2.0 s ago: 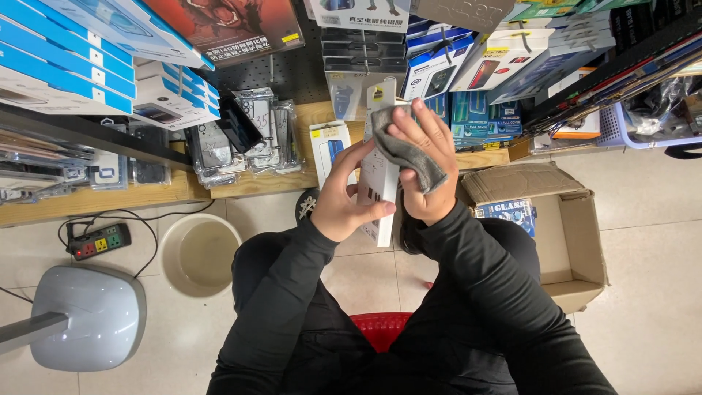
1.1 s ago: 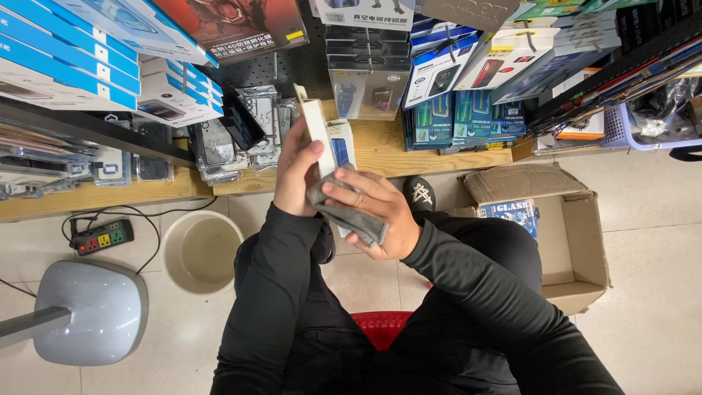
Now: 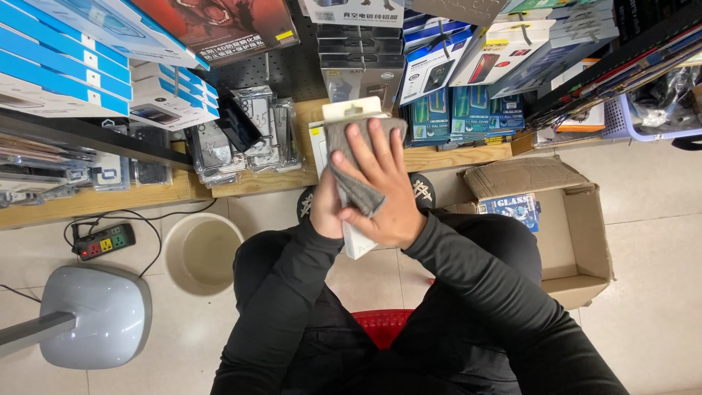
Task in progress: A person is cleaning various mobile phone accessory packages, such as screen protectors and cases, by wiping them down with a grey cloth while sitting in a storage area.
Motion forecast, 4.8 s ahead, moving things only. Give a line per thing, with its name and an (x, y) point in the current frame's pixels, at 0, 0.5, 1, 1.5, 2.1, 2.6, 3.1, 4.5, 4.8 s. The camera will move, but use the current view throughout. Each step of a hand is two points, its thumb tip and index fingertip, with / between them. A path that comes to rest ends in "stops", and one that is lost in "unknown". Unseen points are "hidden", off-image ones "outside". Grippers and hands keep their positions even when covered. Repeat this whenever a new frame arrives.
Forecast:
white screen protector box with blue phone picture: (360, 176) (290, 150) (363, 177) (353, 165) (360, 174) (279, 138) (337, 158) (322, 154) (329, 155)
grey cloth: (360, 167) (322, 212) (368, 159) (425, 122) (365, 150) (313, 229) (350, 162) (364, 228) (367, 222)
left hand: (336, 155)/(352, 131) (238, 138)/(276, 106) (328, 144)/(361, 130) (317, 149)/(346, 129) (323, 141)/(360, 126) (223, 128)/(279, 94) (294, 127)/(332, 108) (292, 144)/(313, 148) (295, 143)/(319, 150)
right hand: (337, 221)/(329, 155) (313, 262)/(291, 218) (346, 196)/(343, 139) (436, 117)/(438, 93) (340, 186)/(342, 128) (302, 278)/(276, 240) (341, 180)/(337, 135) (370, 264)/(331, 217) (377, 253)/(338, 212)

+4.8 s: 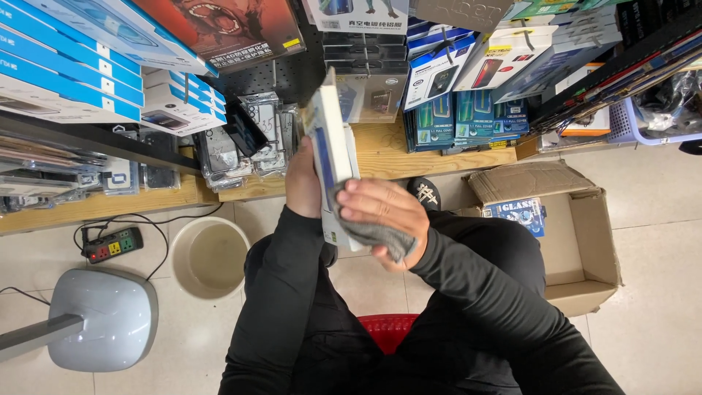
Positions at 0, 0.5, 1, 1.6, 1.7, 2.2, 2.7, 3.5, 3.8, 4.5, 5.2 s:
white screen protector box with blue phone picture: (333, 160) (364, 177) (345, 164) (343, 162) (320, 152) (331, 156) (361, 173) (363, 175) (312, 146) (294, 155) (309, 161)
grey cloth: (371, 226) (427, 143) (377, 182) (374, 194) (361, 222) (374, 200) (412, 137) (366, 167) (328, 209) (374, 204) (336, 226)
left hand: (300, 148)/(323, 155) (333, 146)/(357, 152) (310, 144)/(333, 142) (311, 141)/(332, 140) (293, 137)/(309, 136) (297, 138)/(305, 131) (319, 154)/(345, 133) (324, 155)/(363, 132) (260, 144)/(310, 114) (237, 152)/(267, 134) (262, 164)/(277, 141)
right hand: (380, 257)/(342, 216) (452, 148)/(439, 126) (394, 210)/(353, 159) (390, 232)/(347, 175) (379, 262)/(333, 209) (393, 223)/(350, 180) (414, 147)/(398, 105) (340, 218)/(331, 158) (313, 264)/(289, 219) (379, 234)/(347, 174) (324, 261)/(317, 204)

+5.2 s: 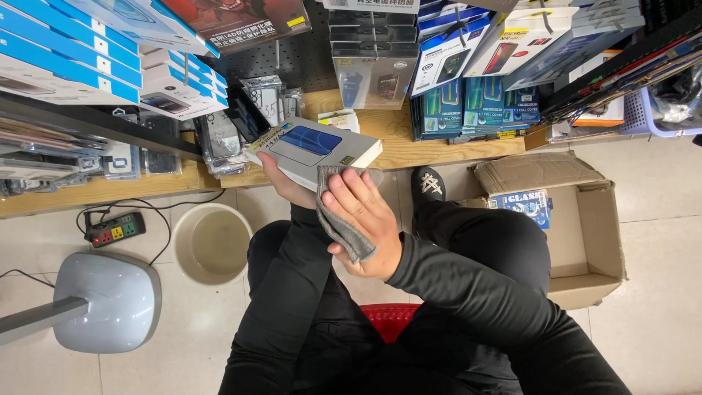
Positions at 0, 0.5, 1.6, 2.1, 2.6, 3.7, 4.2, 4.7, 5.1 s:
white screen protector box with blue phone picture: (314, 149) (302, 150) (253, 161) (305, 128) (379, 171) (381, 181) (383, 185) (385, 195) (375, 182)
grey cloth: (341, 217) (382, 164) (366, 213) (343, 201) (392, 154) (428, 195) (423, 220) (455, 143) (456, 159)
left hand: (266, 151)/(281, 127) (250, 150)/(271, 134) (244, 191)/(226, 133) (269, 144)/(301, 101) (351, 168)/(381, 135) (387, 232)/(395, 145) (385, 236)/(399, 151) (369, 228)/(402, 149) (377, 226)/(386, 138)
right hand: (328, 252)/(322, 194) (381, 169)/(374, 133) (389, 206)/(372, 184) (331, 252)/(311, 194) (375, 192)/(376, 127) (441, 226)/(400, 173) (433, 248)/(390, 205) (482, 129)/(446, 134) (461, 159)/(432, 144)

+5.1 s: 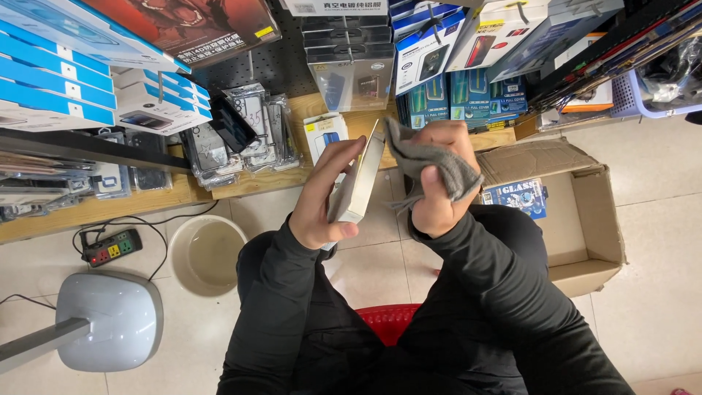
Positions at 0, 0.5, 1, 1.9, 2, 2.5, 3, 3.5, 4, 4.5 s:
white screen protector box with blue phone picture: (353, 190) (349, 184) (353, 187) (342, 230) (340, 229) (331, 231) (333, 216) (339, 224) (329, 226) (320, 211)
grey cloth: (430, 162) (397, 205) (399, 213) (401, 165) (397, 167) (392, 166) (423, 135) (391, 158) (393, 162) (412, 156)
left hand: (358, 234)/(362, 144) (365, 235)/(355, 145) (360, 221)/(360, 139) (309, 191)/(363, 191) (312, 189)/(369, 192) (302, 188)/(354, 189) (310, 183)/(352, 150) (325, 184)/(360, 161) (311, 190)/(351, 164) (291, 173)/(344, 154)
right hand: (434, 163)/(407, 148) (384, 214)/(365, 181) (396, 223)/(363, 200) (421, 186)/(373, 170) (414, 194)/(367, 169) (415, 184)/(365, 166) (474, 119)/(443, 114) (398, 177)/(359, 146) (407, 177)/(362, 163) (433, 135)/(377, 136)

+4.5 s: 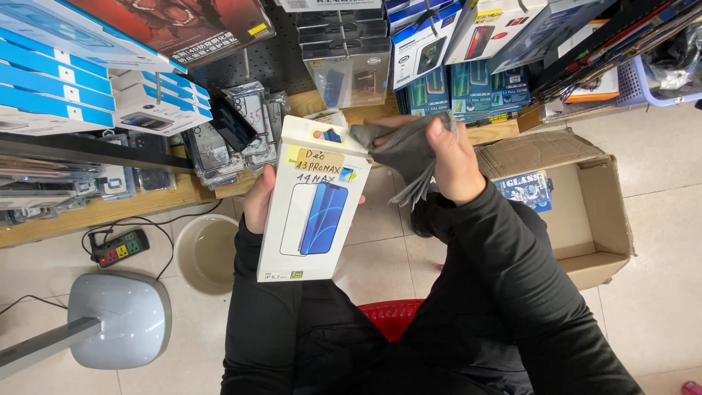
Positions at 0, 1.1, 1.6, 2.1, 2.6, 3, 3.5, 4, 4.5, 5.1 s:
white screen protector box with blue phone picture: (315, 208) (353, 196) (359, 192) (357, 202) (359, 192) (364, 160) (350, 150) (317, 139) (334, 177) (349, 187)
grey cloth: (406, 151) (405, 152) (407, 150) (407, 168) (427, 127) (386, 123) (391, 126) (383, 151) (403, 123) (386, 141)
left hand: (285, 171)/(339, 151) (362, 198)/(368, 139) (365, 200)/(372, 137) (369, 201)/(373, 139) (358, 193)/(363, 135) (388, 186)/(368, 130) (372, 171)/(376, 135) (345, 156)/(312, 108) (333, 201)/(322, 115) (353, 219)/(352, 139)
right hand: (426, 130)/(371, 132) (429, 153)/(372, 151) (429, 154)/(377, 154) (432, 171)/(373, 169) (460, 99)/(414, 114) (400, 118)/(379, 100) (404, 138)/(395, 114) (400, 139)/(371, 126) (420, 107)/(407, 108) (397, 114)/(392, 105)

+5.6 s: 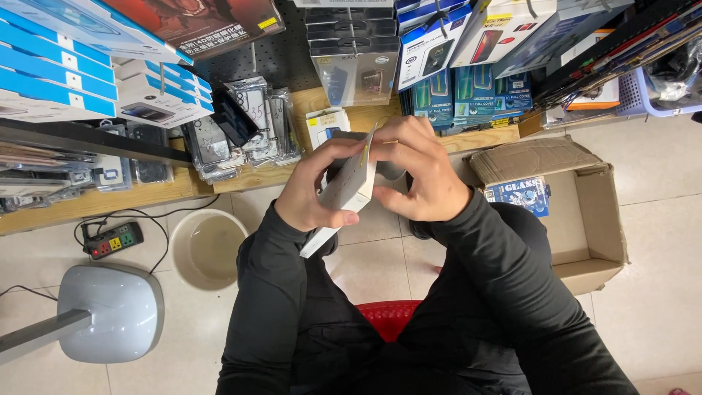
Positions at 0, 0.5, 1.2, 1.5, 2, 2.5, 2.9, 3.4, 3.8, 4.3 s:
white screen protector box with blue phone picture: (346, 195) (341, 200) (341, 207) (341, 207) (342, 204) (346, 191) (361, 207) (319, 189) (316, 192) (312, 176)
grey cloth: (386, 165) (383, 175) (341, 180) (340, 182) (386, 180) (350, 144) (363, 159) (380, 179) (384, 158) (387, 135)
left hand: (360, 221)/(364, 148) (356, 225)/(363, 154) (356, 228)/(369, 164) (353, 228)/(369, 163) (354, 225)/(371, 157) (356, 229)/(366, 154) (363, 197)/(388, 143) (296, 190)/(331, 127) (282, 193)/(313, 134) (294, 170)/(307, 115)
right hand: (371, 188)/(366, 164) (372, 187)/(364, 171) (370, 198)/(364, 186) (366, 191)/(369, 184) (366, 188)/(371, 174) (371, 207)/(377, 179) (364, 171)/(394, 142) (366, 157)/(368, 167) (386, 147)/(387, 126) (398, 131)/(395, 126)

